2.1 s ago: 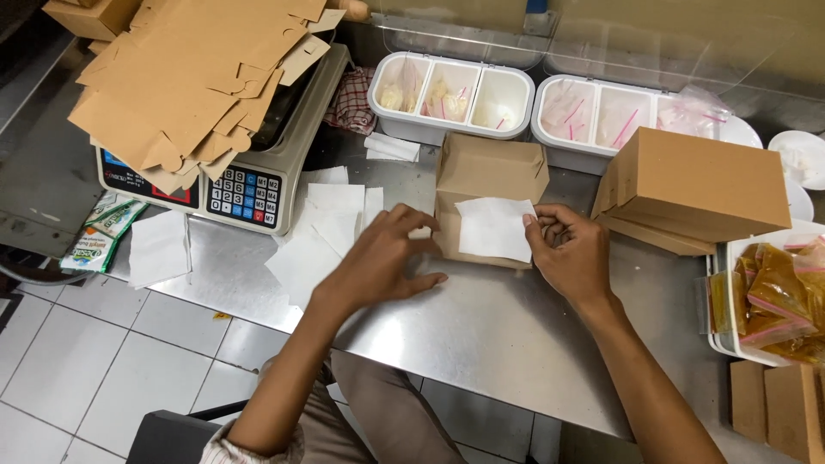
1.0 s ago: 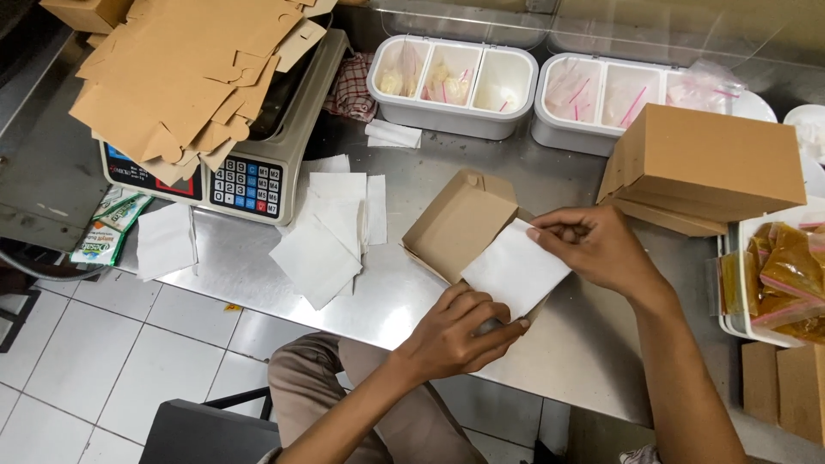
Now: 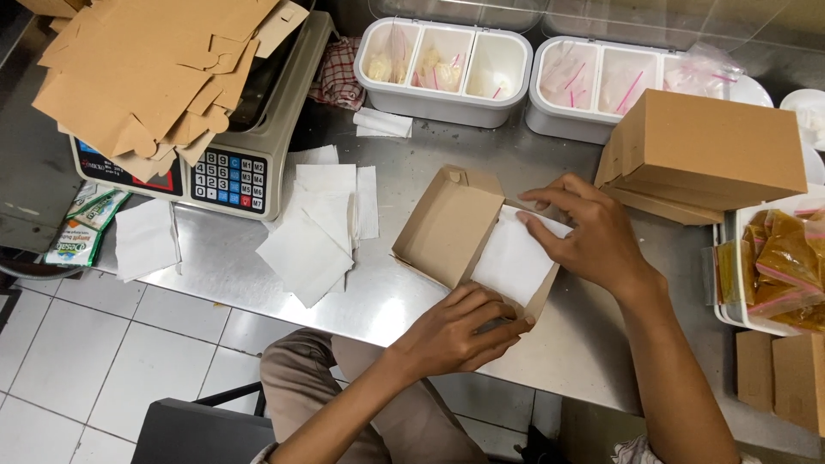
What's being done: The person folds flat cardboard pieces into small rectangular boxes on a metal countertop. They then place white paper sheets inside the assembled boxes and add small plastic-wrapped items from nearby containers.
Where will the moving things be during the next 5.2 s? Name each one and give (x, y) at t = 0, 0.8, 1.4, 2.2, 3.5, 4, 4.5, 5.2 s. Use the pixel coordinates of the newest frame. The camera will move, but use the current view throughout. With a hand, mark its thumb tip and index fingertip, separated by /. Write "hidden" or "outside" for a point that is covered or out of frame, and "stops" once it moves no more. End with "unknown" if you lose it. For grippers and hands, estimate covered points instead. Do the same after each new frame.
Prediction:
open brown cardboard box: (474, 245) (471, 242) (474, 242) (472, 243) (472, 229) stops
white paper sheet: (518, 256) (504, 260) (511, 256) (508, 257) (484, 253) stops
white paper sheet: (303, 259) (303, 259) (303, 259) (303, 259) (303, 259) (303, 259) (297, 250) (283, 271)
left hand: (517, 334)/(526, 328) (516, 335)/(527, 327) (515, 332)/(531, 320) (516, 336)/(531, 326) (506, 322)/(482, 316) (344, 279)/(327, 255) (338, 280)/(333, 271) (267, 260)/(269, 255)
right hand: (528, 217)/(522, 202) (530, 253)/(512, 247) (567, 257)/(539, 248) (549, 262)/(529, 247) (533, 208)/(523, 186) (522, 231)/(504, 192) (522, 230)/(503, 204) (522, 231)/(502, 200)

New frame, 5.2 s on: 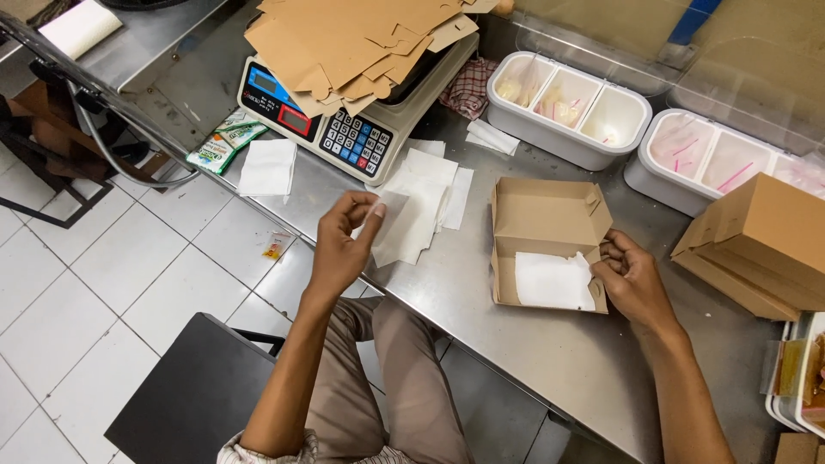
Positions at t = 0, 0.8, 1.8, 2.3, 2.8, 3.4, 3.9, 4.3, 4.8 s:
white paper sheet: (387, 223) (545, 283) (598, 264) (493, 286) (397, 297) (364, 294) (367, 272) (397, 228) (401, 227)
white paper sheet: hidden (422, 187) (422, 187) (422, 187) (422, 187) (422, 186) (451, 146) (521, 171) (598, 208)
left hand: (383, 208)/(383, 205) (567, 286)/(573, 265) (526, 280)/(503, 240) (488, 307)/(490, 271) (397, 279)/(401, 259) (358, 274)/(358, 258) (356, 253)/(349, 239) (371, 203)/(407, 192) (342, 187)/(384, 155)
right hand: (595, 265)/(584, 233) (607, 305)/(589, 249) (630, 256)/(632, 254) (509, 277)/(509, 266) (455, 261)/(425, 254) (443, 184)/(443, 187) (479, 144)/(483, 140) (562, 165)/(563, 164) (631, 206)/(628, 205)

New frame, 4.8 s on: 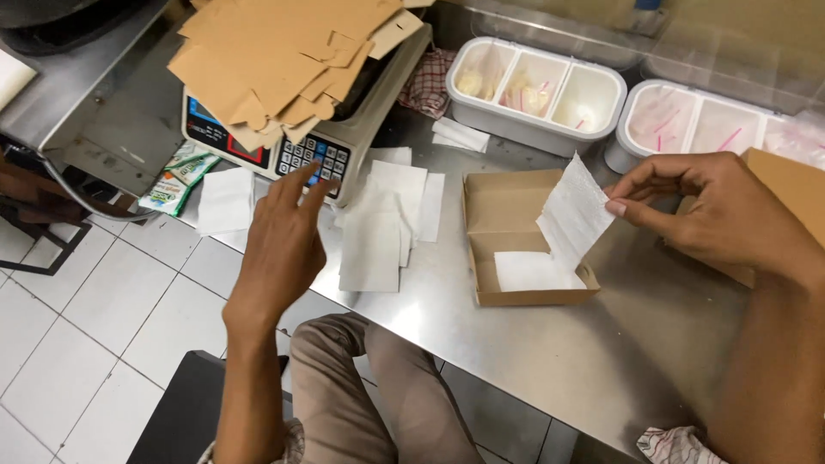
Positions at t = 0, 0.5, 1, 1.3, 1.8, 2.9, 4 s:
open brown cardboard box: (522, 238) (550, 254) (566, 301) (560, 305) (553, 312) (544, 315) (542, 315)
white paper sheet: (575, 214) (594, 253) (535, 284) (530, 281) (533, 317) (497, 297) (498, 296)
left hand: (294, 228)/(334, 186) (484, 285)/(486, 260) (486, 261)/(498, 251) (482, 259)/(498, 248) (482, 258)/(495, 251) (469, 249)/(493, 244) (469, 251)/(493, 245)
right hand: (610, 209)/(608, 207) (632, 267)/(627, 262) (570, 247)/(559, 253) (556, 257)/(557, 248) (560, 308)/(555, 311) (510, 297)/(505, 276) (530, 303)/(529, 278)

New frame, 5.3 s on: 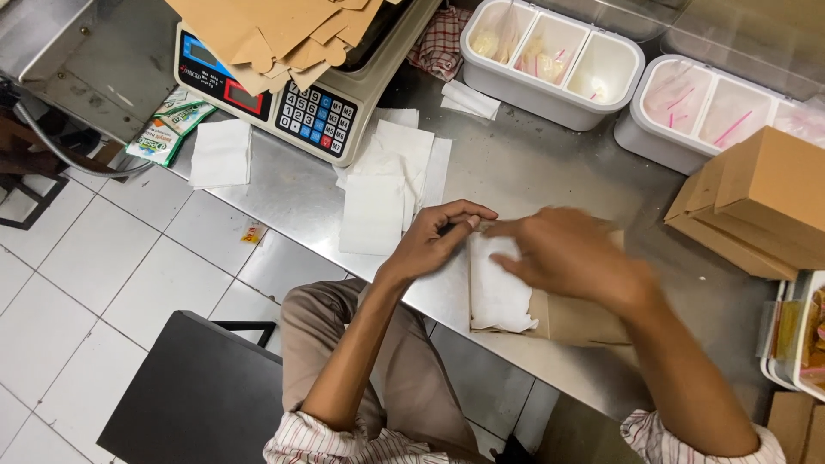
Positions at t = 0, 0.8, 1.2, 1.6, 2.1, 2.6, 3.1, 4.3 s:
open brown cardboard box: (544, 286) (540, 276) (542, 230) (556, 182) (567, 172) stops
white paper sheet: (494, 268) (529, 198) stops
left hand: (475, 216)/(500, 211) (456, 250)/(465, 236) (484, 268)/(486, 227) (494, 216)/(498, 179) (514, 112)/(512, 92) (539, 71)/(523, 46) (523, 68)/(524, 47) (576, 185)/(586, 188)
right hand: (504, 261)/(494, 240) (549, 356)/(613, 312) (564, 268)/(621, 227) (568, 230)/(621, 183) (648, 179)/(636, 163) (647, 182)/(627, 172) stops

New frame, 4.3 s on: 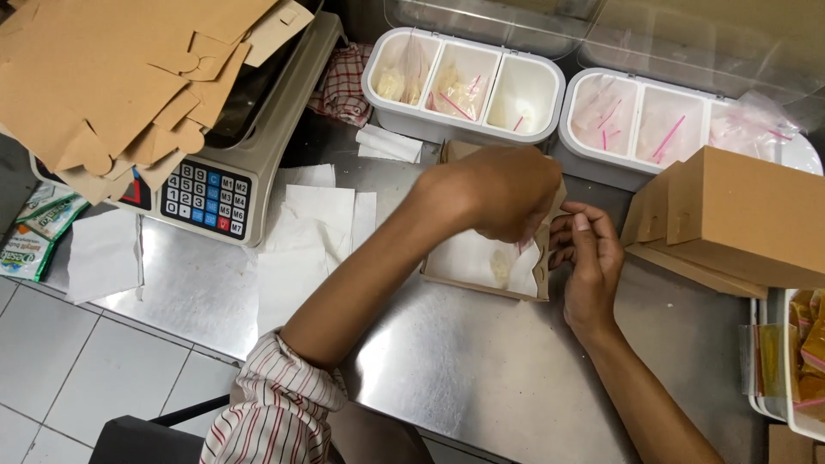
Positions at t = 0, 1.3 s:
left hand: (512, 235)/(523, 238) (495, 236)/(501, 247)

